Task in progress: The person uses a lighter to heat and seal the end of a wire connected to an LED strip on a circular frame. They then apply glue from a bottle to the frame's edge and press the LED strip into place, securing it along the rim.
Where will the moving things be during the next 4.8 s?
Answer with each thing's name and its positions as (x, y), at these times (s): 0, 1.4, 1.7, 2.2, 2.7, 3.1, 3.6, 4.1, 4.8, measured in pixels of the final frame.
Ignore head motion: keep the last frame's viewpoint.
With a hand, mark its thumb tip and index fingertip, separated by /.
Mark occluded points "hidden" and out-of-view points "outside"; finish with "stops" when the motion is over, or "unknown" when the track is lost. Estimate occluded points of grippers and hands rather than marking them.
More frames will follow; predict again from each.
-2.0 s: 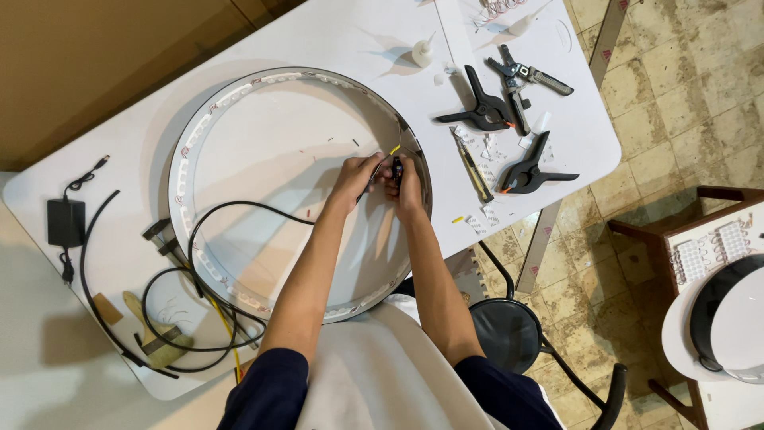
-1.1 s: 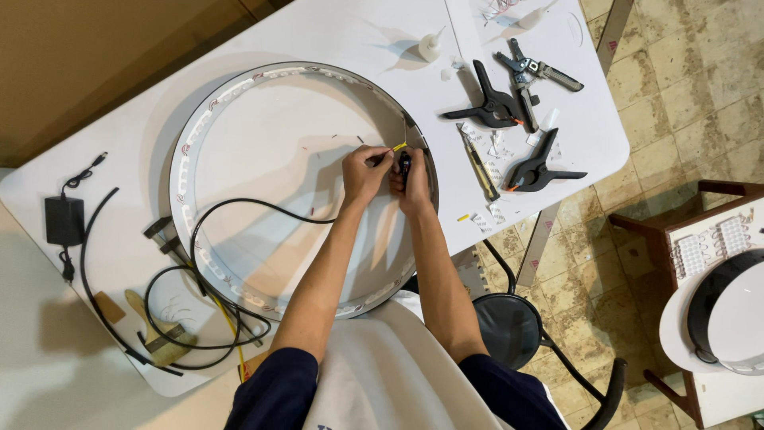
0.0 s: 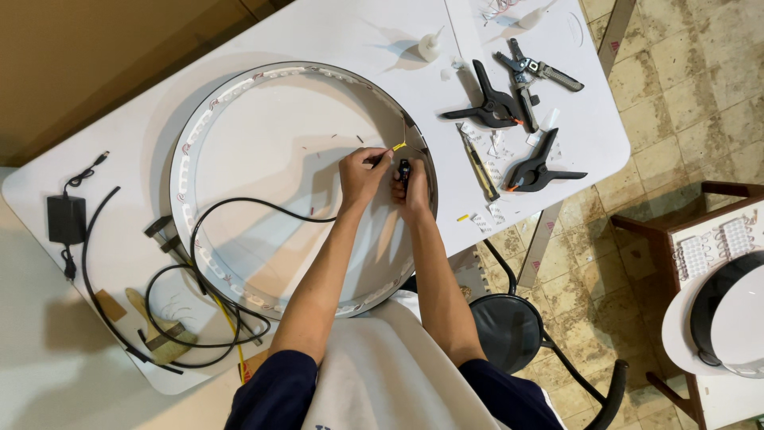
black lighter: (403, 171) (416, 165) (415, 157) (408, 164) (404, 160) (406, 158) (405, 161) (403, 161) (405, 168)

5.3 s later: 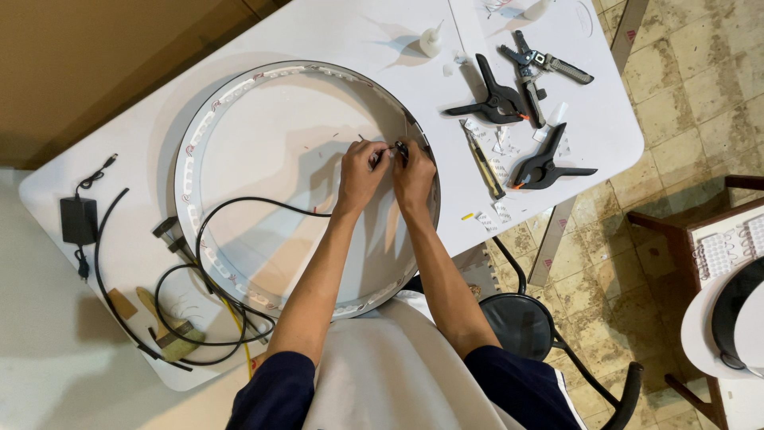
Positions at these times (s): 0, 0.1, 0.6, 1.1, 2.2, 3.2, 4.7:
black lighter: (402, 153) (407, 154) (412, 156) (407, 168) (406, 159) (411, 166) (401, 162)
right hand: (398, 152)/(399, 137) (401, 154)/(412, 127) (406, 152)/(413, 137) (402, 162)/(410, 144) (401, 161)/(400, 134) (406, 167)/(403, 151) (409, 147)/(399, 169)

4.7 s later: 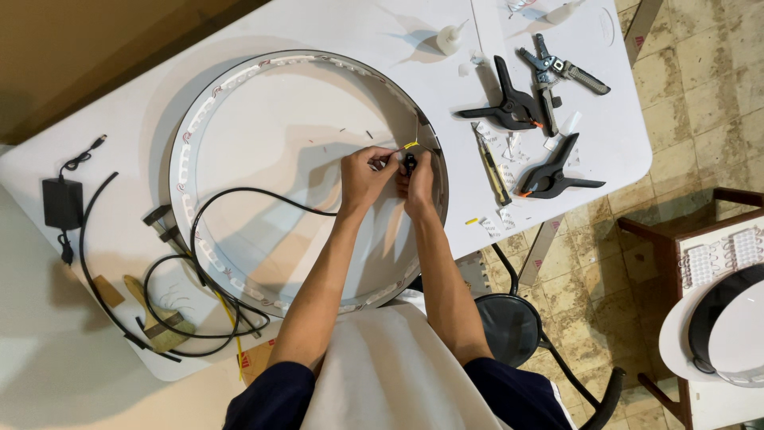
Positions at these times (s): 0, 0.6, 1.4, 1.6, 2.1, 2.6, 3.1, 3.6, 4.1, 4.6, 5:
black lighter: (409, 164) (408, 161) (411, 166) (409, 164) (410, 163) (415, 161) (414, 198) (421, 179) (429, 188) stops
black cable with yellow-sleeved ends: (239, 189) (240, 189) (239, 192) (239, 190) (240, 192) (240, 193) (239, 193) (244, 189) (249, 187) (258, 187) (258, 188)
left hand: (398, 156)/(394, 153) (398, 156)/(395, 152) (397, 158)/(394, 154) (397, 158)/(394, 154) (398, 158)/(395, 154) (396, 159)/(394, 155) (398, 163)/(392, 152) (405, 148)/(406, 138) (406, 143)/(406, 140) (409, 165)/(387, 114) (409, 168)/(398, 140)
right hand: (420, 149)/(407, 171) (411, 147)/(408, 169) (416, 149)/(408, 173) (417, 149)/(408, 171) (415, 149)/(409, 169) (424, 152)/(411, 169) (408, 196)/(403, 209) (415, 175)/(407, 180) (420, 188)/(413, 193) stops

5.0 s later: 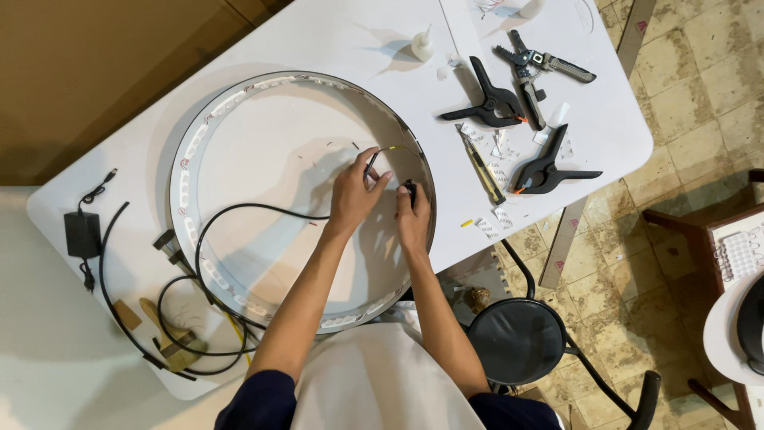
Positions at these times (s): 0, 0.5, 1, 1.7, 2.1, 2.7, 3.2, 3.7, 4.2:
black lighter: (411, 190) (405, 182) (407, 167) (414, 166) (415, 168) (418, 172) (415, 173) stops
black cable with yellow-sleeved ends: (243, 205) (246, 196) (244, 191) stops
left hand: (390, 174)/(377, 148) (375, 164)/(376, 164) (370, 143)/(374, 148) (382, 154)/(385, 151) (385, 157)/(386, 153) (391, 155)/(389, 152) (391, 154)/(388, 149) (388, 152)/(378, 142) (398, 161)/(398, 157)
right hand: (403, 189)/(395, 194) (401, 177)/(414, 156) (402, 167)/(404, 153) (404, 149)/(401, 165) (404, 150)/(401, 160) (405, 155)/(405, 151) (405, 157)/(407, 148) (402, 165)/(408, 146) (404, 168)/(413, 141)

